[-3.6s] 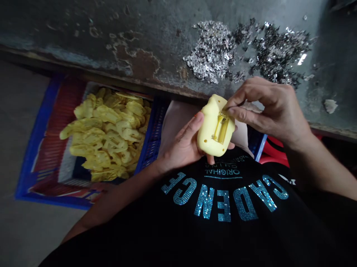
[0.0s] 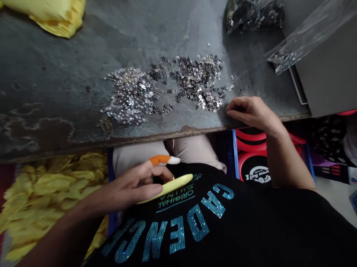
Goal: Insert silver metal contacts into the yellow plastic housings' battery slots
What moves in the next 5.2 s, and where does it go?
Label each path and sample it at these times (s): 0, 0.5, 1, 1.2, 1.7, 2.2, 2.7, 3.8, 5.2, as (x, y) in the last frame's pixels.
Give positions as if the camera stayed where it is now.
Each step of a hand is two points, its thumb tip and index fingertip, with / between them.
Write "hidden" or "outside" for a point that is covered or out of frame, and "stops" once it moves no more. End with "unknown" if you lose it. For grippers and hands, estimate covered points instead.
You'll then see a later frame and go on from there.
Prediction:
yellow plastic housing: (169, 187) (172, 189) (133, 173) (149, 163) (146, 176) (147, 179) (151, 178) (154, 178) hidden
silver metal contact: hidden (226, 115) (222, 114) (212, 121) (147, 149) (153, 150) (156, 149) hidden hidden
left hand: (167, 183)/(176, 180) (154, 197)/(169, 177) (122, 160)/(149, 147) (127, 148)/(166, 144) (122, 160)/(164, 148) (130, 158)/(167, 154) (129, 155)/(171, 152) (136, 186)/(156, 157) unknown
right hand: (226, 111)/(226, 113) (228, 116)/(228, 115) (225, 115)/(224, 115) (213, 123)/(209, 124) (156, 153)/(152, 153) (163, 152)/(154, 155) (170, 153)/(153, 157) (161, 163)/(160, 152) (172, 112)/(172, 112)

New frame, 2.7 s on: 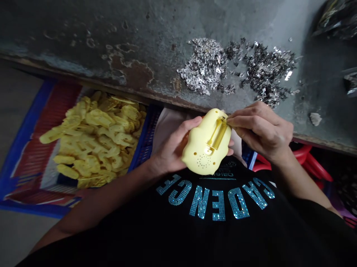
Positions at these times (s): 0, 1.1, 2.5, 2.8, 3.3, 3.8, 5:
yellow plastic housing: (207, 142) (209, 144) hidden (189, 117) (194, 119) (205, 129) (209, 135)
silver metal contact: hidden hidden hidden (240, 93) (244, 102) (226, 119) (219, 127)
left hand: (201, 115)/(228, 128) (203, 142)/(214, 127) unknown
right hand: (231, 128)/(223, 124) (218, 134)/(220, 124) (234, 94)/(231, 94) (242, 94)/(240, 97) (247, 102)/(243, 102) (228, 124)/(229, 126) (223, 131)/(220, 119)

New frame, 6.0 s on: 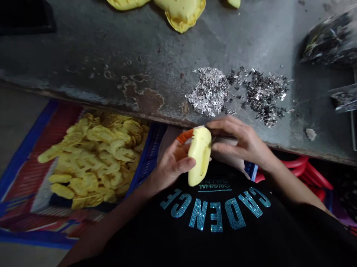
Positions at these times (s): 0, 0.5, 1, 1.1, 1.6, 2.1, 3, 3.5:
yellow plastic housing: (199, 155) (187, 143) (192, 142) (193, 143) (208, 157) (213, 159) (215, 160) (219, 162)
silver metal contact: hidden hidden hidden (223, 117) (215, 145) (216, 150) (219, 154) hidden
left hand: (195, 158)/(198, 131) (176, 138)/(190, 126) (177, 128)/(201, 129) (179, 129)/(202, 129) (198, 144)/(213, 129) (203, 148)/(214, 135) (204, 148)/(218, 133) (214, 158)/(216, 133)
right hand: (212, 142)/(208, 123) (238, 119)/(232, 117) (223, 116)/(225, 120) (224, 114)/(227, 119) (214, 144)/(220, 150) (218, 150)/(221, 150) (228, 159)/(219, 159) (222, 158)/(221, 139)

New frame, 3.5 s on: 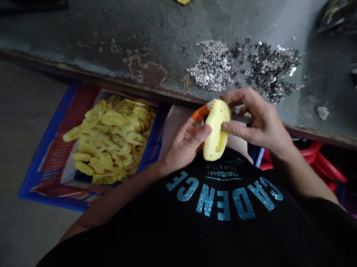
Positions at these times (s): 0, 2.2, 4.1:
left hand: (210, 120)/(216, 104) outside (221, 130)/(226, 68)
right hand: (220, 125)/(219, 106) outside (253, 111)/(230, 104)

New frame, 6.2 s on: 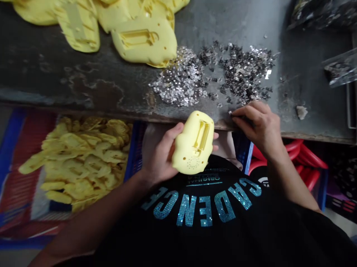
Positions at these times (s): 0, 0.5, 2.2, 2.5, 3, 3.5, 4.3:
yellow plastic housing: (194, 142) (194, 153) (197, 159) (184, 160) (198, 166) (187, 153) (172, 136)
silver metal contact: (230, 113) (206, 127) hidden hidden hidden hidden hidden
left hand: (181, 120)/(208, 123) (186, 128)/(212, 126) (189, 166)/(202, 142) unknown
right hand: (233, 117)/(230, 118) (212, 135)/(207, 133) (210, 145)/(210, 137) (189, 147)/(197, 138) unknown

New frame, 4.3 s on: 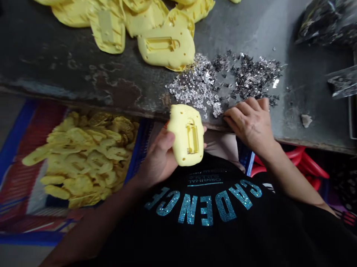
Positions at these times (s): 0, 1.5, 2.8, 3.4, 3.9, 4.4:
yellow plastic housing: (186, 135) (206, 149) (206, 151) (209, 151) (213, 152) (192, 133)
silver metal contact: (224, 115) (212, 138) (210, 138) hidden hidden hidden
left hand: (170, 128)/(191, 117) (193, 144)/(208, 124) (193, 142)/(216, 133) (212, 162)/(211, 143) (209, 155)/(210, 132) (183, 129)/(196, 119)
right hand: (225, 113)/(228, 119) (213, 139)/(217, 141) (219, 146)/(211, 139) (213, 147)/(214, 127) (225, 138)/(224, 119) (237, 113)/(235, 112)

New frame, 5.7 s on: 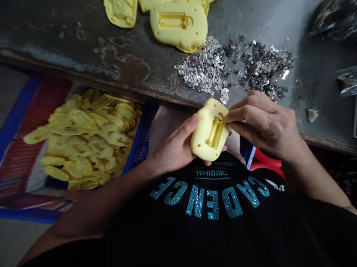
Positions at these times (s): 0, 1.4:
left hand: (202, 112)/(225, 117) (210, 142)/(212, 123)
right hand: (226, 127)/(222, 126) (216, 123)/(221, 98)

